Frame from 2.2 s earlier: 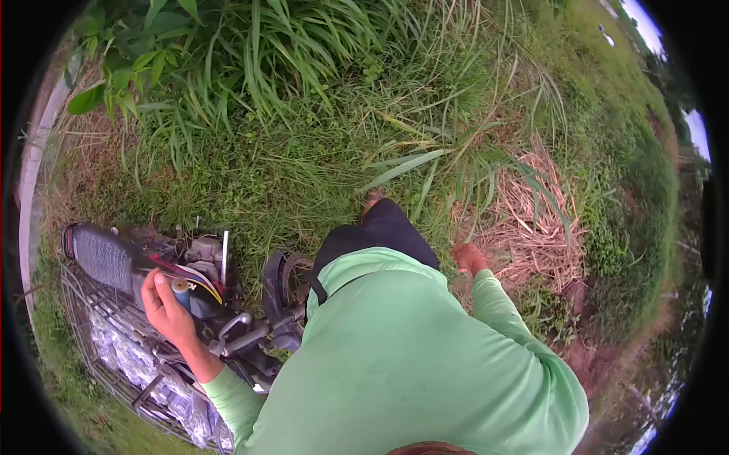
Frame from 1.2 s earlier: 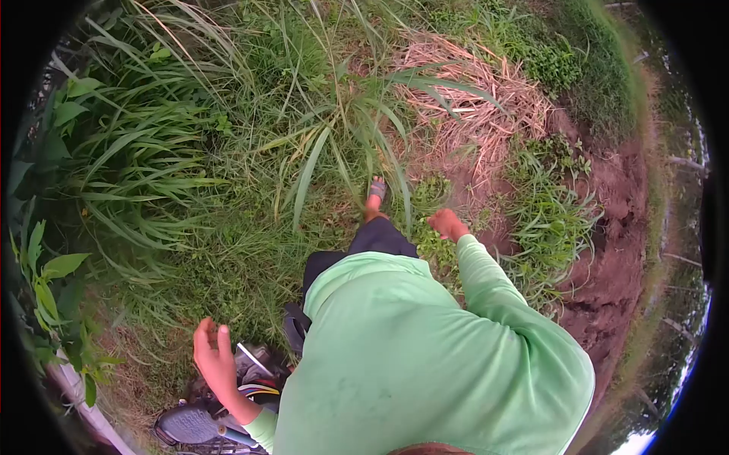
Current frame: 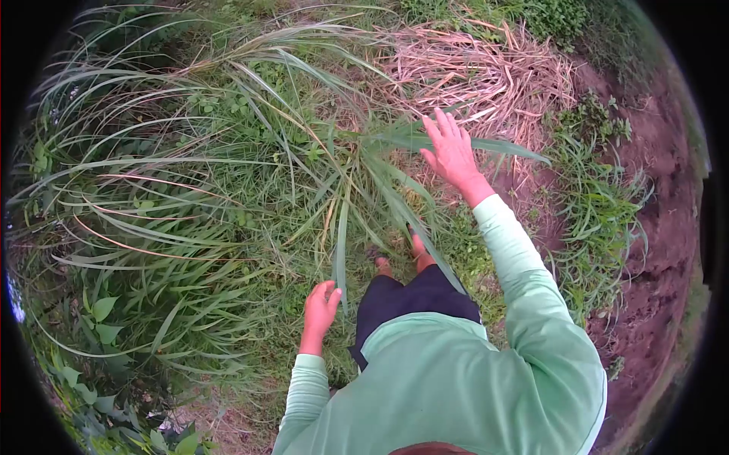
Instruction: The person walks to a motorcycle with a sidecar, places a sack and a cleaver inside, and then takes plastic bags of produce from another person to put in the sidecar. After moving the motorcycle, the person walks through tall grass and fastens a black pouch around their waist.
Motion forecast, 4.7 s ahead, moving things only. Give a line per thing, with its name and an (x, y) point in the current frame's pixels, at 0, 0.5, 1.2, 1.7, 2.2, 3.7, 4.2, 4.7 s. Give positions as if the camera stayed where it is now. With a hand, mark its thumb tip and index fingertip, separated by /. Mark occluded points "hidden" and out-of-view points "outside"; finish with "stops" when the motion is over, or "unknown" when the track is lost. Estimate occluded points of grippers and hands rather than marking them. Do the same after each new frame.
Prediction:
bunch of long green grass leaves: (364, 171) (356, 210) (339, 186) (333, 183) (337, 173) hidden hidden hidden
left hand: (339, 291)/(332, 284) (329, 233)/(334, 239) (299, 228)/(295, 225) (290, 222)/(287, 223) (303, 190)/(299, 192) (282, 6)/(282, 3) (242, 18)/(243, 16) (252, 8)/(257, 4)
right hand: (428, 144)/(432, 122) (342, 255)/(348, 254) (472, 253)/(479, 247) (473, 298)/(471, 302) (518, 164)/(517, 166) (484, 104)/(485, 108) (409, 84)/(418, 91) (349, 21)/(355, 23)

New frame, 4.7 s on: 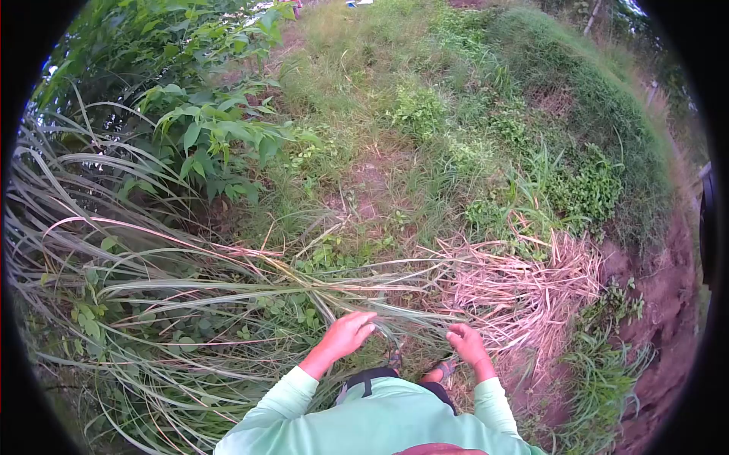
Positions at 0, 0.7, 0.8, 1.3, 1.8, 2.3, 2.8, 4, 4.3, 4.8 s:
black waist pouch: hidden hidden hidden hidden hidden hidden hidden (365, 391) (369, 388) (351, 404)
left hand: (373, 328)/(374, 314) (446, 327)/(441, 296) (448, 336)/(443, 293) (317, 371)/(313, 365) (345, 413)/(347, 414) (334, 396)/(336, 398) (324, 416)/(321, 413) (326, 376)/(327, 366) (359, 424)/(363, 403) (346, 395)/(335, 399)
right hand: (448, 335)/(450, 329) (446, 302)/(422, 296) (448, 302)/(419, 293) (491, 349)/(486, 345) (458, 430)/(456, 429) (452, 422)/(448, 422) (452, 431)/(449, 430) (400, 380)/(388, 374) (394, 372)/(391, 369) (342, 389)/(339, 386)

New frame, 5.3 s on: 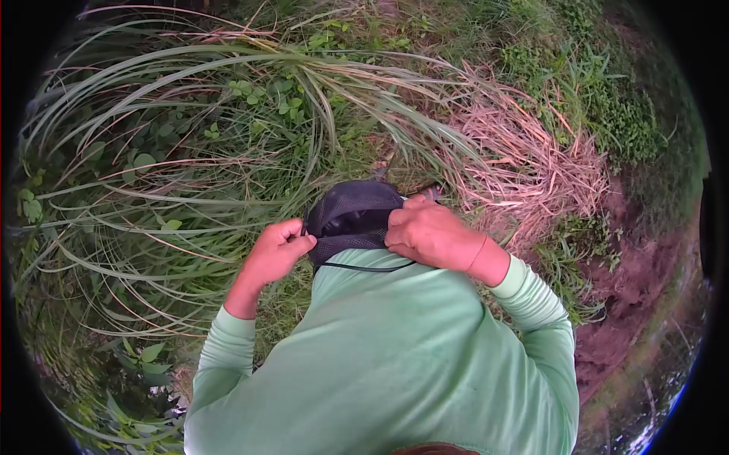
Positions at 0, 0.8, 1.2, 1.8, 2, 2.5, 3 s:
black waist pouch: (351, 218) (354, 216) (349, 219) (323, 228) (317, 227) (323, 225) (333, 217)
left hand: (315, 240)/(298, 249) (342, 234)/(338, 175) (338, 253)/(320, 176) (327, 246)/(304, 184) (324, 247)/(301, 186) (324, 239)/(290, 181) (324, 237)/(305, 183)
right hand: (395, 247)/(396, 244) (385, 217)/(390, 211) (384, 231)/(383, 213) (341, 232)/(332, 214) (339, 231)/(327, 214) (332, 222)/(325, 210) (362, 229)/(346, 204)

